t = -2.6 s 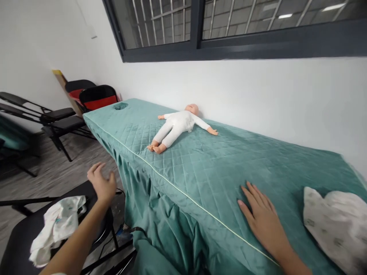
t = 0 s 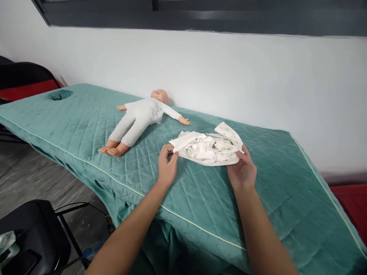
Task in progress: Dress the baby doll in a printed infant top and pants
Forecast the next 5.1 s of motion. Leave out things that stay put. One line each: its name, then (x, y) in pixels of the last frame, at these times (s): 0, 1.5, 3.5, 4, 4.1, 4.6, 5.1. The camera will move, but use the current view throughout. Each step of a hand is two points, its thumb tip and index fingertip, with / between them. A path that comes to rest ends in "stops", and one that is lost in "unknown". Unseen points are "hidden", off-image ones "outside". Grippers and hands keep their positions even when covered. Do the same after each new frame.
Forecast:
printed infant pants: (229, 137) (253, 174) hidden (314, 197) (318, 200) (332, 213) (332, 213)
left hand: (176, 151)/(176, 153) (168, 146)/(166, 146) (172, 147)/(170, 147) stops
right hand: (236, 151)/(240, 143) (235, 163)/(231, 159) unknown

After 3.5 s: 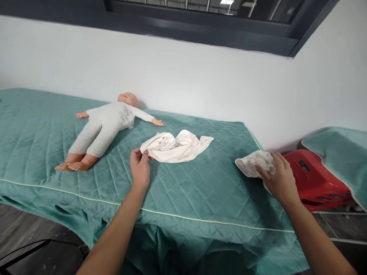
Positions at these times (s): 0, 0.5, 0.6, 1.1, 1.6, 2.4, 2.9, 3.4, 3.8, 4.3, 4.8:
white printed infant top: (175, 147) (175, 147) (176, 147) (176, 147) (177, 147) (178, 163) (188, 150) (189, 154) (193, 173) (214, 140) (200, 155)
printed infant pants: hidden (258, 167) (258, 168) (262, 175) stops

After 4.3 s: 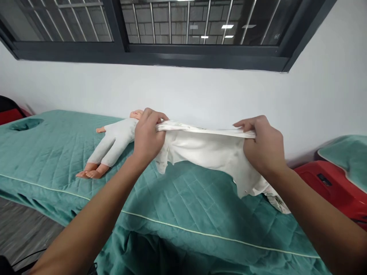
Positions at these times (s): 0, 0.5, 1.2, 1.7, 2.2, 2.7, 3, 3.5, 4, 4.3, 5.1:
white printed infant top: (208, 151) (199, 165) (192, 168) (193, 161) (194, 159) (194, 157) (194, 157) (194, 157) (195, 158) (195, 157) (190, 156)
left hand: (163, 126)/(168, 122) (165, 136)/(164, 134) (177, 151)/(173, 144) (183, 145)/(178, 136) (185, 141)/(179, 134) (184, 139)/(178, 133) (184, 139)/(178, 134) (183, 139)/(177, 134) (184, 142)/(178, 137) (188, 147)/(180, 141) (204, 173)/(199, 176)
right hand: (252, 140)/(241, 130) (228, 140)/(222, 134) (199, 156)/(206, 149) (201, 148)/(210, 142) (202, 146)/(211, 142) (202, 146)/(210, 143) (202, 145)/(210, 143) (203, 143)/(210, 141) (202, 144)/(209, 143) (201, 145)/(209, 143) (200, 149)/(208, 145)

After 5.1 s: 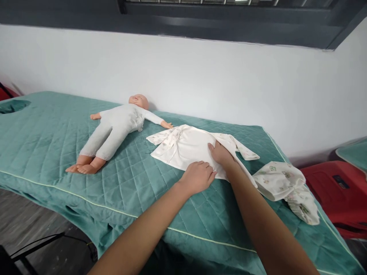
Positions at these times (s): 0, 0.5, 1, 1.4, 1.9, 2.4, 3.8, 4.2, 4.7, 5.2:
white printed infant top: (198, 150) (198, 152) (202, 149) (202, 151) (206, 152) (205, 154) stops
left hand: (216, 173)/(209, 175) (169, 145)/(170, 143) (152, 136)/(151, 136) (142, 134)/(149, 130) (165, 140)/(167, 138) (165, 151)/(167, 147) (161, 146)/(164, 141) (171, 152)/(173, 145) (169, 152)/(171, 147) (165, 148)/(169, 146)
right hand: (210, 143)/(218, 139) (208, 166)/(214, 154) (180, 155)/(184, 142) (180, 129)/(187, 126) (181, 129)/(190, 122) (182, 131)/(185, 125) (183, 131)/(185, 126) (221, 138)/(222, 132) (251, 146)/(249, 136) (237, 138)/(238, 132)

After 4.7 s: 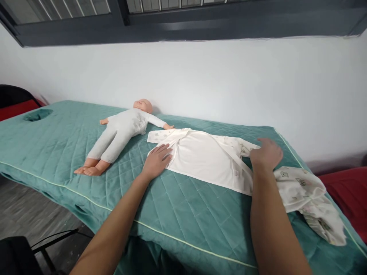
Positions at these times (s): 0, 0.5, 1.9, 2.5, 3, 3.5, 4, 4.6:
white printed infant top: (205, 157) (204, 157) (204, 158) (204, 158) (199, 159) (185, 157) (181, 155) (181, 157)
baby doll with white cloth body: (126, 125) (126, 125) (166, 126) (208, 145) (206, 146) (208, 145) (209, 142) (211, 144)
left hand: (170, 155)/(173, 150) (165, 151)/(169, 149) (147, 119)/(160, 124) (191, 139)/(195, 145) (180, 139)/(183, 137) (180, 138)/(178, 137) (172, 133)/(172, 132) (180, 133)/(180, 135)
right hand: (257, 149)/(255, 138) (241, 140)/(243, 134) (167, 96)/(179, 98) (215, 119)/(224, 116) (182, 129)/(180, 126) (185, 129)/(184, 125) (184, 129)/(188, 129) (183, 132)/(187, 131)

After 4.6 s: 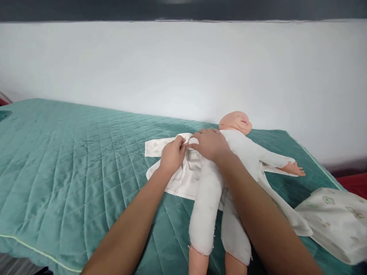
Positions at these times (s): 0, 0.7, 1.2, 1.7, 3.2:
white printed infant top: (188, 174) (187, 170) (188, 171) (188, 170) (198, 147)
baby doll with white cloth body: (231, 160) (230, 163) (228, 158) (227, 156) (213, 161)
left hand: (185, 143)/(185, 146) (175, 149)/(169, 151) (184, 143)/(182, 146) (191, 135)/(189, 140) (237, 154)/(232, 158)
right hand: (190, 142)/(194, 140) (256, 151)/(260, 149) (248, 144)/(256, 137) (248, 141)/(251, 137) (229, 154)/(234, 139)

